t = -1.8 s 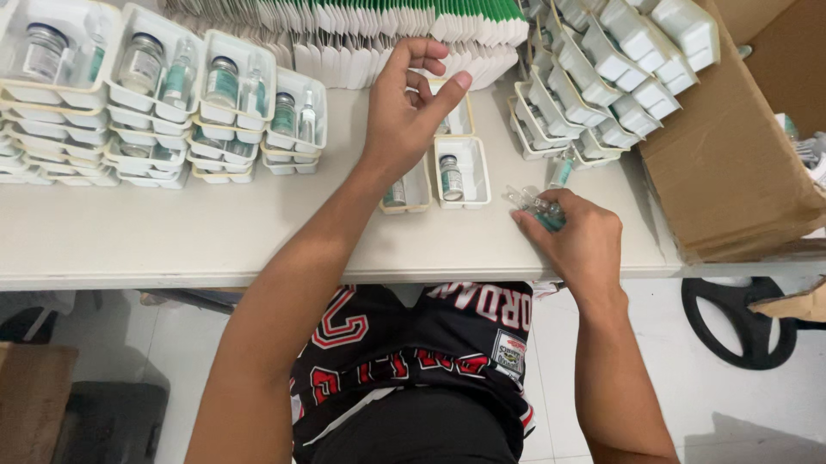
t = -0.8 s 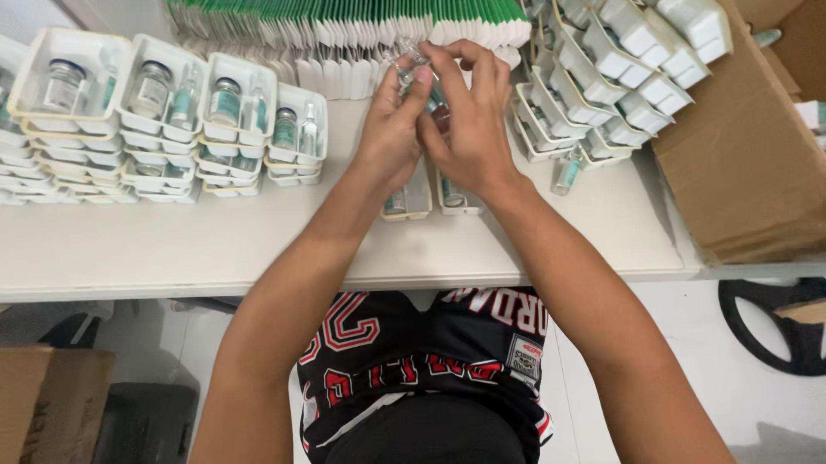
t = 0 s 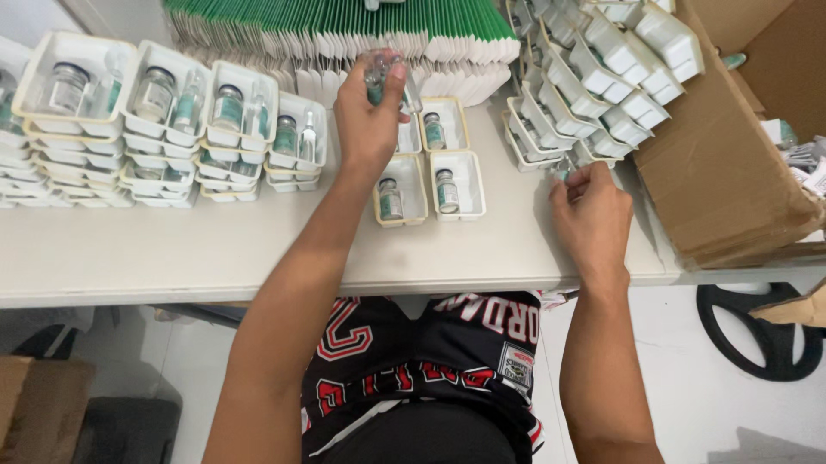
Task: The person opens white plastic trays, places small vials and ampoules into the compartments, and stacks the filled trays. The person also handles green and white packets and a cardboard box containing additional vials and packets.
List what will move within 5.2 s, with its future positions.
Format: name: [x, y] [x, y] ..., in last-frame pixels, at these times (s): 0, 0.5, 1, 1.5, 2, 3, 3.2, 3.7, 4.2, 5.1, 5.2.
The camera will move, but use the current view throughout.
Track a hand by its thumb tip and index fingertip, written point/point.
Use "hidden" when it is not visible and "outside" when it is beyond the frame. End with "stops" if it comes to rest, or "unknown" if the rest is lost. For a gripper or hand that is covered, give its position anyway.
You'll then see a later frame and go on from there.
bunch of glass ampoules: [386, 77] [395, 92] [400, 96] [388, 91] [402, 100] [401, 116] [404, 128] hidden hidden hidden hidden
glass ampoule with teal label: [563, 171] [526, 160] [444, 114] [455, 125] stops
glass ampoule with teal label: hidden hidden hidden hidden [443, 114] [481, 192] stops
left hand: [400, 61]/[395, 52] [410, 85]/[391, 71] [409, 101]/[395, 95] [418, 76]/[415, 83] [431, 90]/[436, 105] [429, 120]/[400, 115] [436, 133]/[406, 129] [449, 164]/[409, 162] [443, 143]/[419, 159] [421, 134]/[409, 118] [402, 128]/[395, 109]
right hand: [556, 182]/[574, 182] [525, 179]/[548, 174] [444, 126]/[457, 118] [439, 99]/[449, 84] [455, 81]/[458, 79] [448, 137]/[470, 132] [449, 146]/[473, 139] [451, 150]/[467, 142] [448, 141]/[463, 139] [455, 123]/[454, 112] [458, 119]/[457, 110]

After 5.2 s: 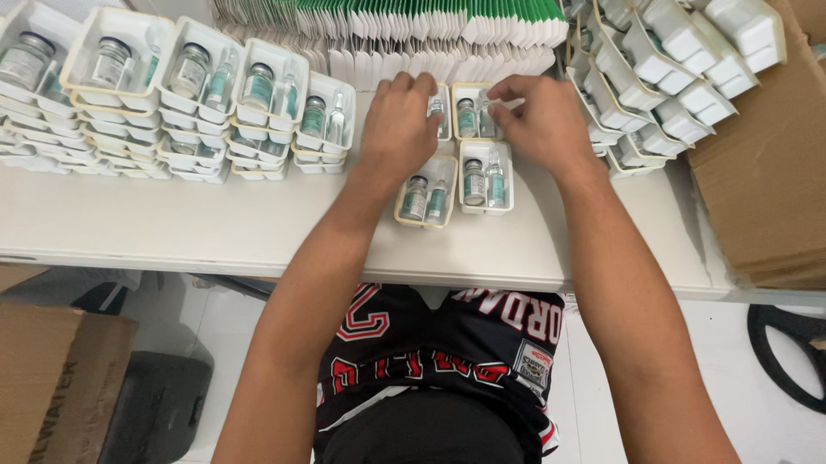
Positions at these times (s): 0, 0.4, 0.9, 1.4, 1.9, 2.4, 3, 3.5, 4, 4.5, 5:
glass ampoule with teal label: [487, 117] [494, 116] [498, 108] [501, 96] [469, 106] hidden hidden hidden [535, 105] stops
glass ampoule with teal label: [496, 183] [496, 183] [496, 183] [496, 183] [496, 183] [496, 183] [496, 183] [496, 183] [491, 198] [471, 166] [475, 163]
white tray with vial: [475, 112] [482, 112] [485, 107] [488, 96] [459, 108] [492, 106] [513, 110] [524, 108] stops
white tray with vial: [435, 112] [444, 111] [447, 113] [447, 114] [447, 137] [469, 128] hidden hidden hidden hidden hidden
white tray with vial: [426, 192] [426, 192] [426, 192] [426, 192] [426, 192] [426, 192] [426, 192] [426, 192] [427, 174] [423, 138] [423, 126]
white tray with vial: [485, 177] [485, 177] [485, 177] [485, 177] [485, 177] [485, 177] [485, 177] [485, 177] [479, 190] [457, 163] [462, 163]
left hand: [438, 116]/[433, 96] [424, 117]/[416, 93] [409, 111]/[412, 73] [418, 118]/[418, 82] [428, 110]/[418, 82] [448, 129]/[456, 96] [461, 137]/[462, 105] [463, 167]/[433, 148] [444, 150]/[426, 138] [406, 114]/[419, 99] [401, 99]/[414, 78]
right hand: [497, 109]/[497, 99] [506, 126]/[502, 111] [508, 115]/[506, 100] [511, 103]/[511, 87] [481, 108]/[482, 97] [468, 133]/[464, 108] [492, 134]/[498, 97] [491, 142]/[492, 121] [480, 166]/[472, 148] [445, 192]/[445, 139] [463, 141]/[473, 114]

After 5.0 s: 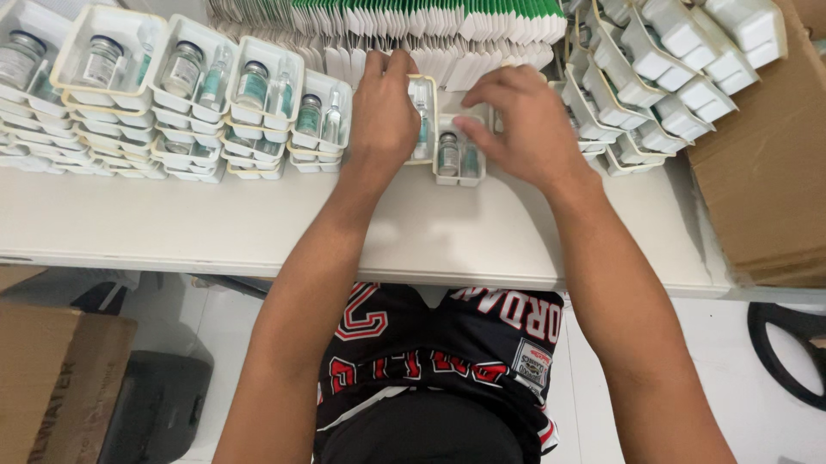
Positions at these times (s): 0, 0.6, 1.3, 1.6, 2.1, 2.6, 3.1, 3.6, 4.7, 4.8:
white tray with vial: [416, 120] [421, 103] [462, 130] [457, 134] [483, 110] [542, 58] [540, 59] [533, 68] [535, 76] [535, 76]
white tray with vial: [460, 151] [460, 151] [460, 151] [455, 177] [483, 163] [537, 91] [534, 94] hidden hidden hidden
stack of empty white trays: hidden hidden hidden hidden hidden outside outside outside [385, 32] [385, 35]
left hand: [396, 93]/[408, 71] [395, 66]/[406, 57] [442, 87]/[446, 90] [449, 98]/[445, 101] [438, 59]/[457, 79] [499, 111]/[512, 64] [506, 116]/[520, 82] [451, 70]/[462, 51] [387, 40]/[368, 14] [401, 52]/[362, 14]
right hand: [458, 135]/[468, 108] [486, 112]/[476, 97] [472, 156]/[473, 128] [441, 180]/[463, 149] [473, 167]/[503, 128] [522, 104]/[553, 68] [519, 109]/[549, 65] [501, 91]/[506, 46] [408, 99]/[392, 60] [420, 92]/[400, 54]

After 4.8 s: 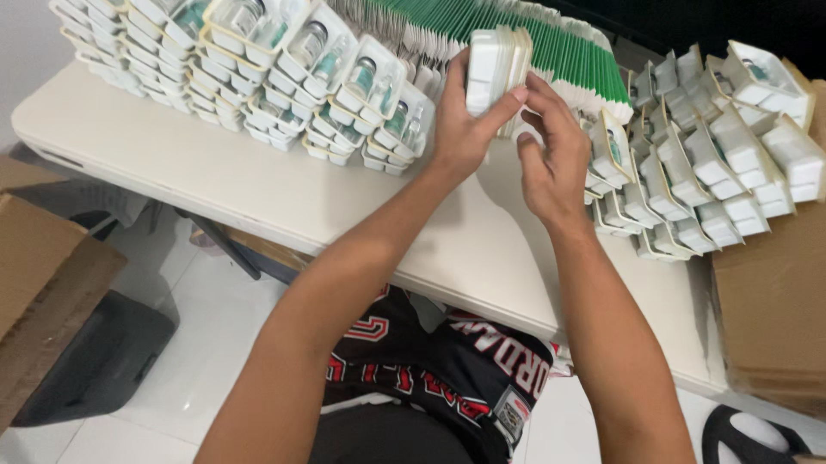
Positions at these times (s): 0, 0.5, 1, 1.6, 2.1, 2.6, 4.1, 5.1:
stack of empty white trays: [498, 75] [499, 100] [501, 97] [507, 110] [513, 110] [514, 111] [529, 136] [515, 151]
left hand: [517, 94]/[490, 51] [518, 100]/[505, 68] [529, 101]/[506, 76] [523, 113]/[520, 83] [533, 142]/[518, 67] [551, 149]/[527, 79] [548, 153]/[545, 98] [549, 161]/[522, 106]
right hand: [521, 132]/[517, 96] [523, 122]/[523, 128] [535, 111]/[532, 119] [526, 126]/[554, 74] [550, 118]/[553, 109] [554, 123]/[543, 121] [558, 122]/[553, 129] [655, 96]/[638, 112]

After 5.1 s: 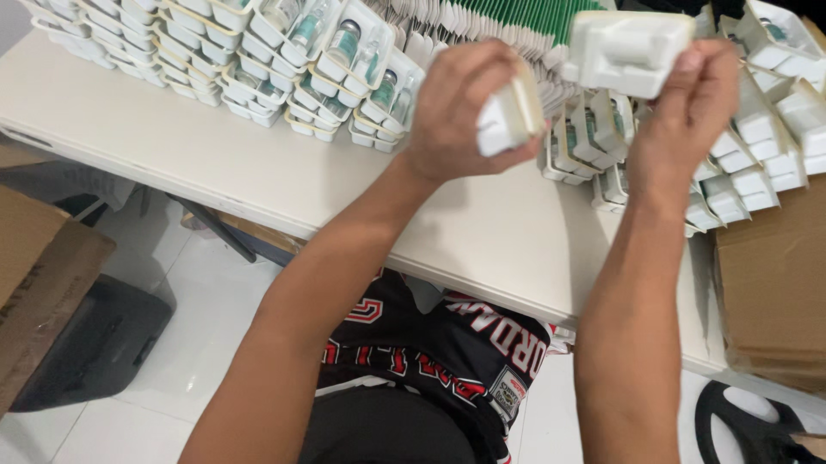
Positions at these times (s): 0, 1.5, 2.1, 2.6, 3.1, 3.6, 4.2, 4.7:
stack of empty white trays: [508, 113] [544, 99] [509, 80] [446, 54] [451, 54] [456, 54] [463, 53] [515, 76]
empty white plastic tray: [629, 54] hidden [499, 150] [499, 150] [484, 129] [484, 131] [498, 142] [498, 142]
empty white plastic tray: hidden hidden [604, 39] [508, 62] [522, 120] [522, 120] [518, 136] [548, 138]
left hand: [545, 124]/[514, 59] [552, 122]/[563, 54] [530, 88]/[511, 40] [484, 40]/[431, 5] [486, 41]/[433, 5] [495, 45]/[442, 2] [505, 50]/outside [536, 100]/[523, 18]
right hand: [665, 47]/[645, 67] [577, 80]/[571, 87] [658, 47]/[648, 67] [516, 117]/[521, 103] [457, 152]/[464, 138] [472, 161]/[475, 145] [494, 178]/[509, 148] [555, 84]/[556, 76]

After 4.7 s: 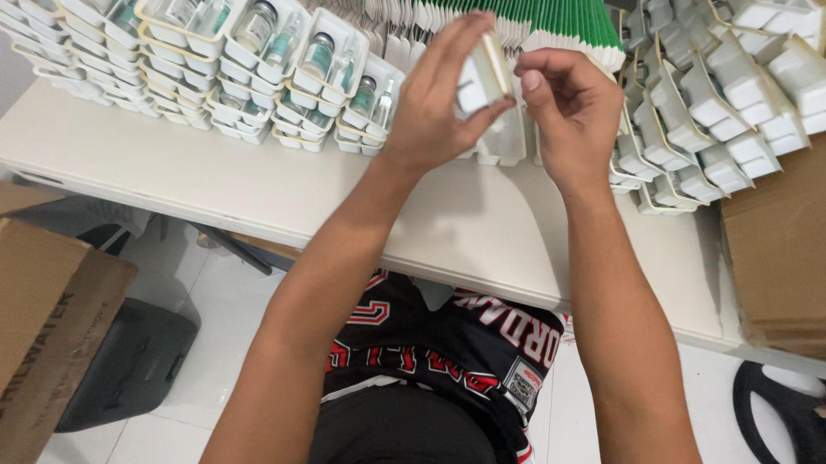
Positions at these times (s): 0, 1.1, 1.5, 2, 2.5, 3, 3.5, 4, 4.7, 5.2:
stack of empty white trays: [484, 75] [511, 84] [473, 62] [439, 47] [465, 59] [508, 93] [507, 78] [512, 72] [443, 60] [433, 55]
empty white plastic tray: hidden hidden [635, 44] [485, 165] [498, 195] stops
empty white plastic tray: hidden hidden hidden hidden hidden hidden hidden hidden [550, 69] [438, 188]
left hand: [509, 96]/[482, 18] [509, 115]/[530, 53] [496, 78]/[475, 25] [470, 62]/[415, 13] [496, 81]/[448, 19] [523, 126]/[518, 61] [514, 115]/[523, 53] [510, 110]/[528, 54] [475, 61]/[440, 25] [465, 52]/[410, 14]
right hand: [524, 79]/[525, 70] [548, 71]/[542, 89] [676, 44]/[658, 53] [495, 171]/[500, 159] [512, 132]/[526, 129] [526, 98]/[528, 94] [541, 78]/[542, 91] [550, 73]/[548, 93] [590, 82]/[590, 90] [447, 203]/[451, 196]

